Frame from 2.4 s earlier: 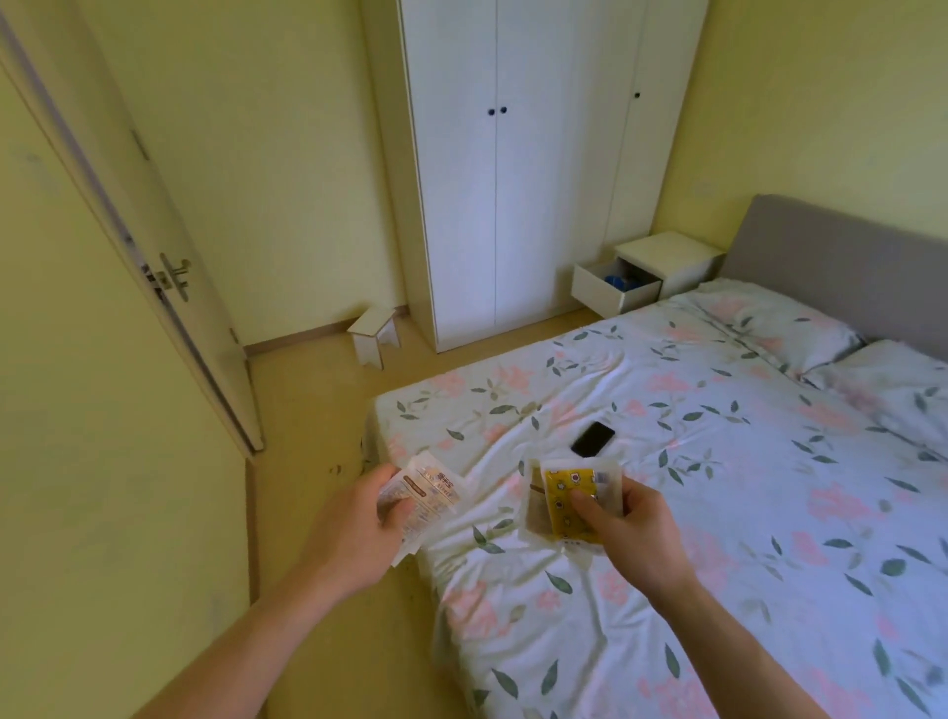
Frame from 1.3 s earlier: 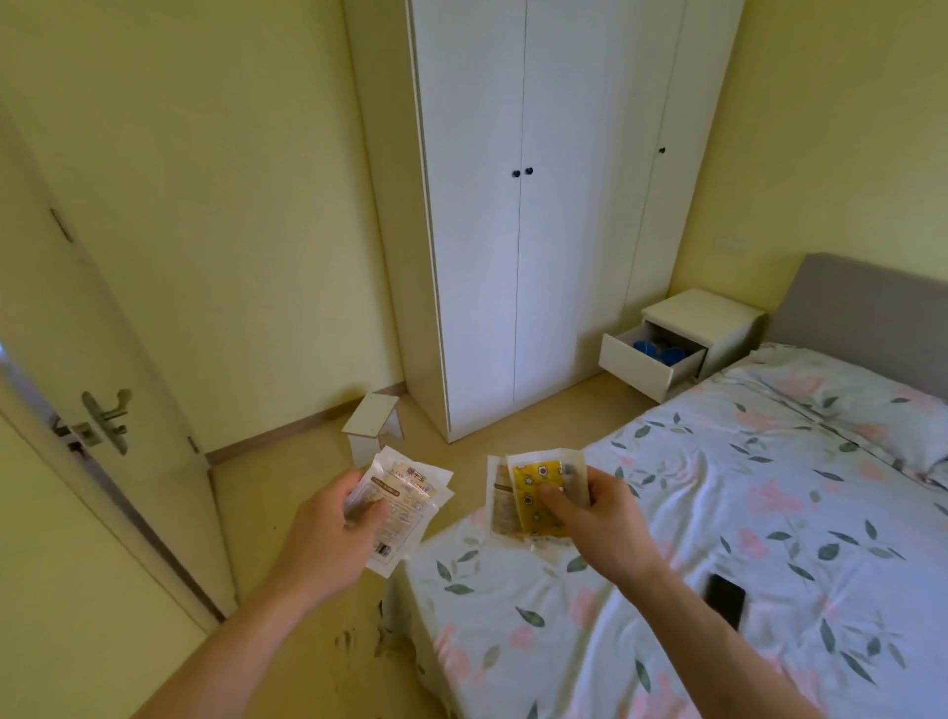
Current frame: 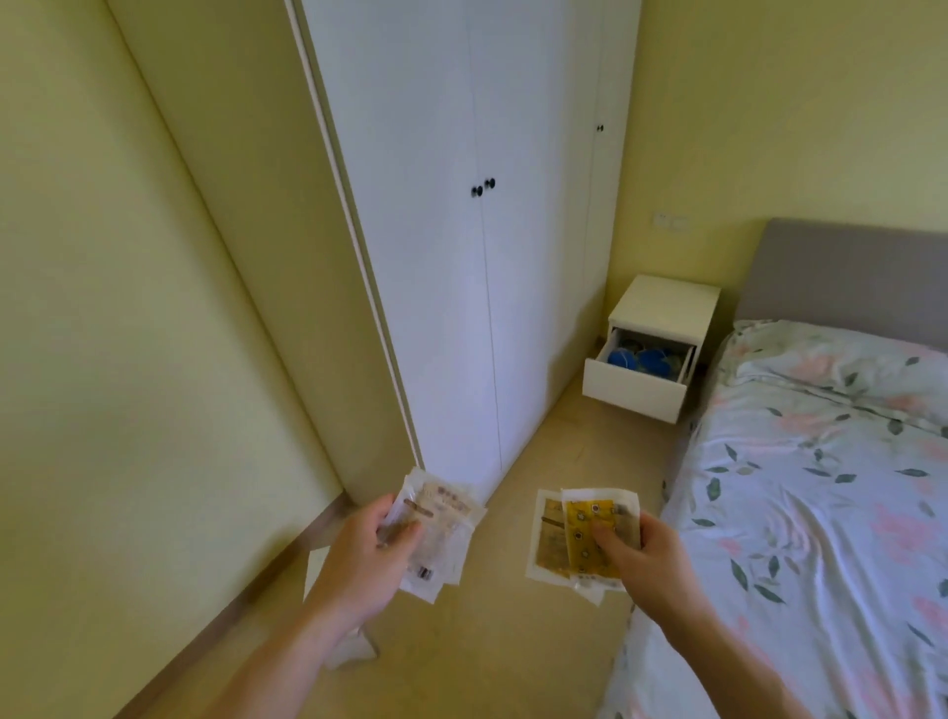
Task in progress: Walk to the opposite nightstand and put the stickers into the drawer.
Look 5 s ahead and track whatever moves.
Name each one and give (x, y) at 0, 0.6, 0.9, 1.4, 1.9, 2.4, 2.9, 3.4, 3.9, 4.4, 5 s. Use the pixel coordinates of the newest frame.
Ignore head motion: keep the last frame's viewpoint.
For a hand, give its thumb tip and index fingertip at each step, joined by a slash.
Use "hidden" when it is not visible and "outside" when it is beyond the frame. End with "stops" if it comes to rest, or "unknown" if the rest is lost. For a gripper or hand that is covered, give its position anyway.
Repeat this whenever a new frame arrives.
white sticker packs: (434, 531) (455, 372) (543, 343) (597, 294) (613, 275) (629, 276) (626, 303) (630, 343) (625, 356) (619, 366) (620, 358)
yellow sticker packs: (584, 540) (559, 407) (638, 398) (676, 331) (695, 299) (699, 296) (676, 333) (656, 383) (658, 384) (650, 391) (656, 384)
left hand: (421, 521)/(431, 515) (447, 363)/(448, 365) (538, 335)/(542, 335) (593, 285)/(595, 283) (609, 268)/(611, 267) (627, 271)/(627, 271) (624, 300)/(622, 300) (625, 342)/(626, 341) (620, 354)/(619, 354) (614, 367)/(613, 364) (617, 358)/(615, 357)
right hand: (596, 518)/(593, 521) (562, 387)/(559, 389) (643, 375)/(641, 375) (684, 311)/(681, 312) (698, 280)/(697, 281) (704, 279)/(702, 278) (682, 314)/(679, 315) (660, 365)/(659, 369) (661, 367)/(658, 367) (658, 375)/(658, 376) (660, 372)/(665, 372)

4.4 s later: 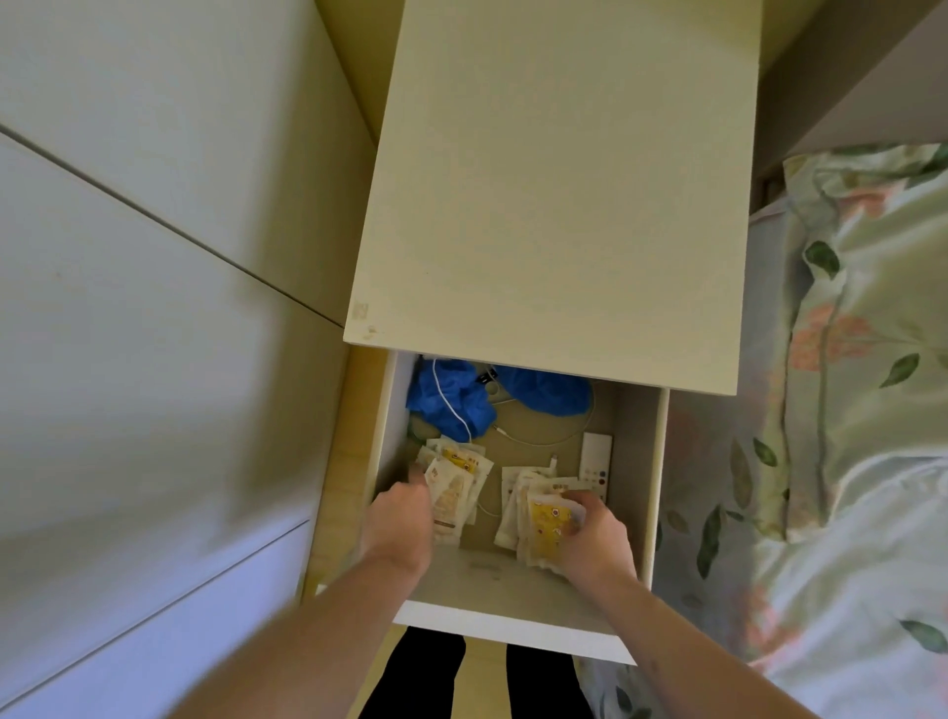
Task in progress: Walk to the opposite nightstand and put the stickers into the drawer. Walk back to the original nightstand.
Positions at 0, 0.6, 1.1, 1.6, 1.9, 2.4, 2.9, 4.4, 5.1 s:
yellow sticker packs: (550, 528) (566, 520) (565, 519) (569, 526) (569, 526) hidden hidden hidden hidden
left hand: (431, 504)/(424, 479) (430, 519)/(423, 490) (445, 538)/(402, 470) (472, 537)/(492, 479) (544, 696)/(623, 590) unknown
right hand: (574, 529)/(568, 492) (588, 581)/(592, 504) (565, 552)/(567, 489) (608, 579)/(604, 498) outside/(812, 714) unknown

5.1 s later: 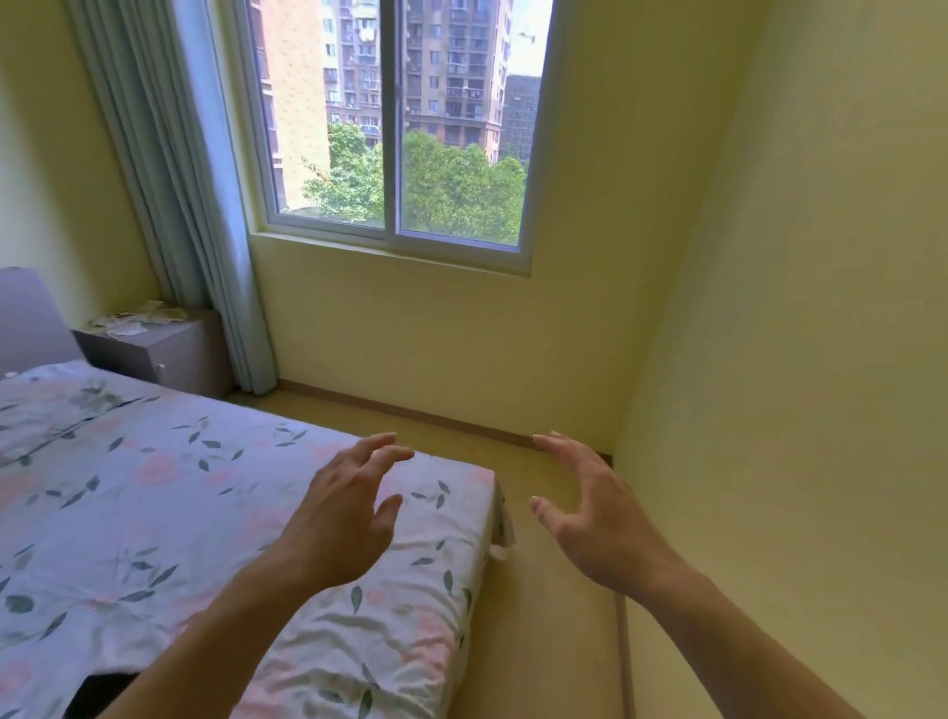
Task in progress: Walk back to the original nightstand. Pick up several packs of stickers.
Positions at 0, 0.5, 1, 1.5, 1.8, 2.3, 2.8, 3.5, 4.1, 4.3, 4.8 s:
left hand: (399, 494)/(413, 447) (492, 366)/(500, 340) (478, 316)/(473, 298) (478, 276)/(474, 264) (474, 260)/(469, 249) (421, 253)/(413, 244) (330, 253)/(320, 245) (244, 242)/(237, 237) (171, 257)/(161, 254) (148, 266)/(139, 265) (128, 305)/(120, 310)
right hand: (530, 497)/(535, 430) (568, 359)/(572, 325) (539, 302)/(533, 280) (522, 269)/(516, 251) (510, 252)/(504, 238) (447, 236)/(437, 226) (359, 234)/(345, 224) (274, 232)/(263, 225) (210, 241)/(197, 238) (190, 251)/(179, 248) (173, 282)/(171, 282)

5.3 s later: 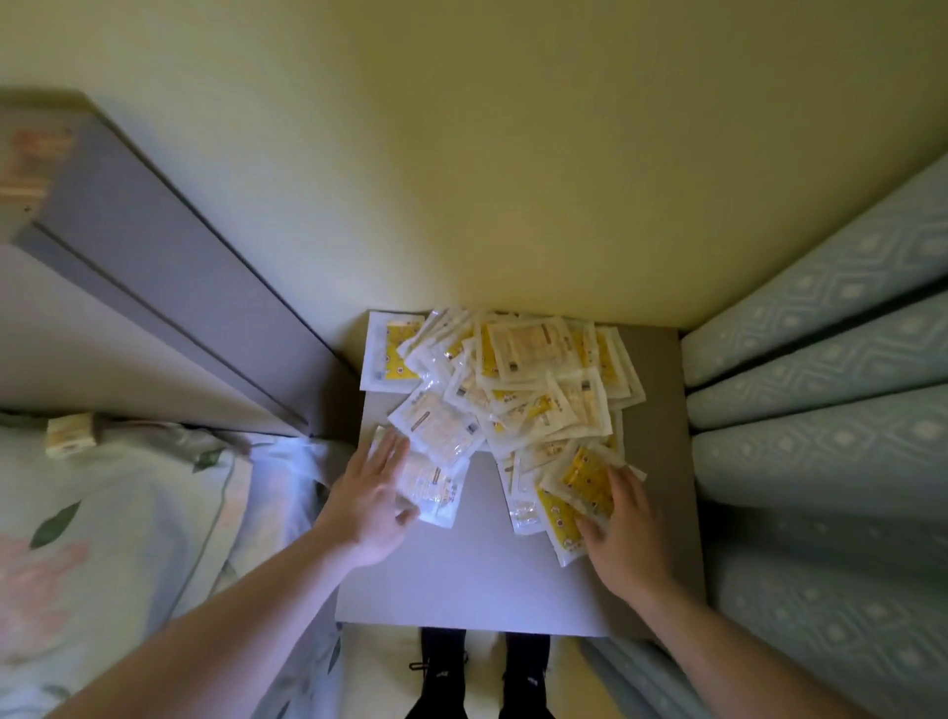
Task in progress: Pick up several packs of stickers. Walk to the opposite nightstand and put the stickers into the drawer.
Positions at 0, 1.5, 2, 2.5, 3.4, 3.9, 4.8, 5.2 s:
white sticker packs: (421, 477) (463, 558) (477, 569) (467, 533) (444, 456) (360, 672) hidden hidden
yellow sticker packs: (584, 492) (558, 566) (551, 572) (563, 554) (580, 558) outside hidden hidden
left hand: (418, 501)/(401, 433) (454, 575)/(409, 576) (479, 569)/(427, 557) (456, 541)/(435, 533) (433, 455)/(418, 444) (314, 697)/(292, 664) unknown
right hand: (577, 516)/(612, 467) (550, 567)/(563, 557) (541, 564)/(548, 580) (557, 555)/(564, 541) (588, 556)/(583, 550) outside unknown

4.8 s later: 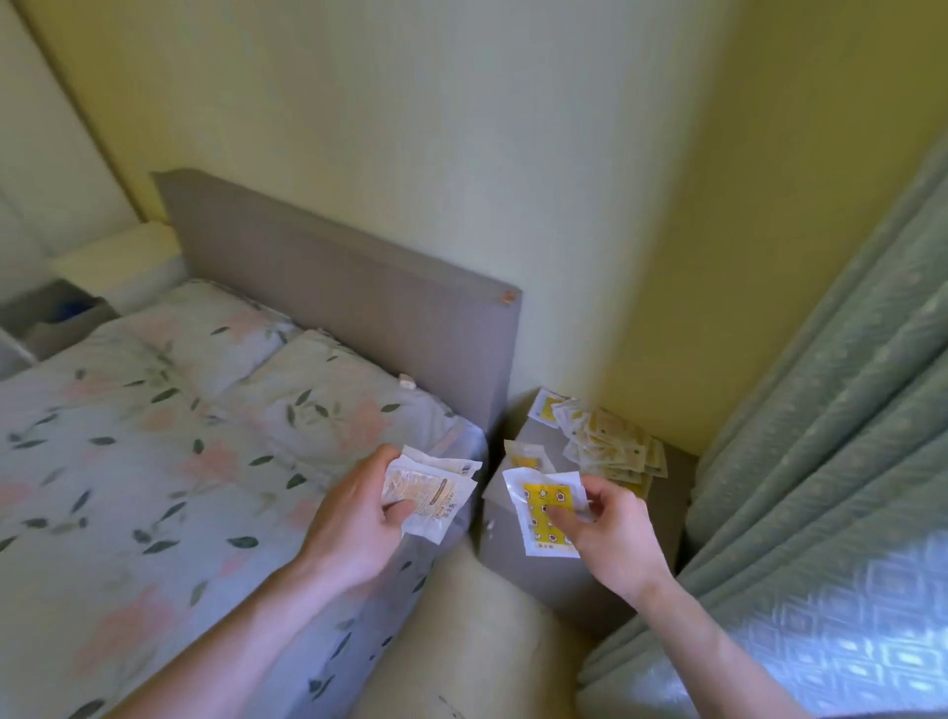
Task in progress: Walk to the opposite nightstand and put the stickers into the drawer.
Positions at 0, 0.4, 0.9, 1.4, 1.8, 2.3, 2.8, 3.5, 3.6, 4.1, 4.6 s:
white sticker packs: (428, 494) outside hidden hidden hidden hidden hidden hidden hidden hidden outside
yellow sticker packs: (545, 508) (195, 693) outside hidden hidden hidden hidden hidden hidden outside outside
left hand: (405, 498)/(404, 467) outside unknown
right hand: (551, 511)/(551, 501) (191, 701)/(230, 679) outside unknown

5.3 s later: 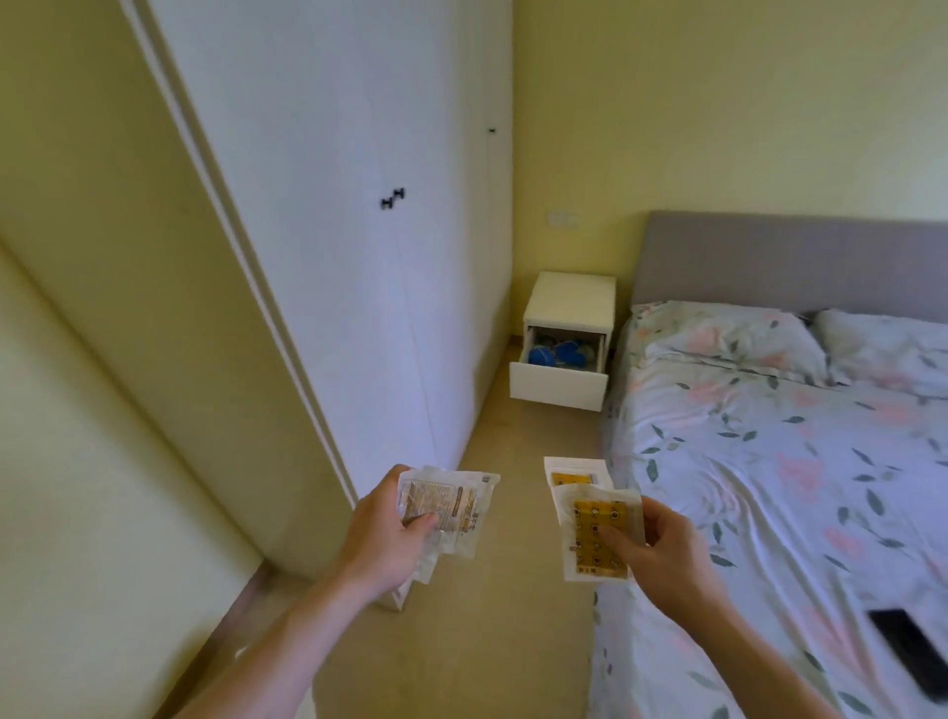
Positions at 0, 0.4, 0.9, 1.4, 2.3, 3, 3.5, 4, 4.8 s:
white sticker packs: (446, 513) (529, 375) (536, 315) (532, 292) (545, 307) (543, 362) (541, 362) (543, 359) (546, 355)
yellow sticker packs: (597, 529) (640, 408) (625, 326) (605, 301) (597, 314) (577, 363) stops
left hand: (429, 515)/(430, 490) (517, 378)/(519, 361) (528, 319)/(527, 307) (529, 294)/(528, 286) (543, 306)/(544, 303) (540, 360)/(544, 356) (540, 361)/(543, 359) (540, 358)/(543, 356) (541, 353)/(547, 352)
right hand: (601, 525)/(601, 508) (646, 408)/(644, 398) (629, 326)/(627, 319) (608, 301)/(607, 298) (600, 314)/(599, 313) (582, 363)/(579, 363) (584, 362)/(582, 364) (578, 367)/(585, 365) (586, 364)/(583, 361)

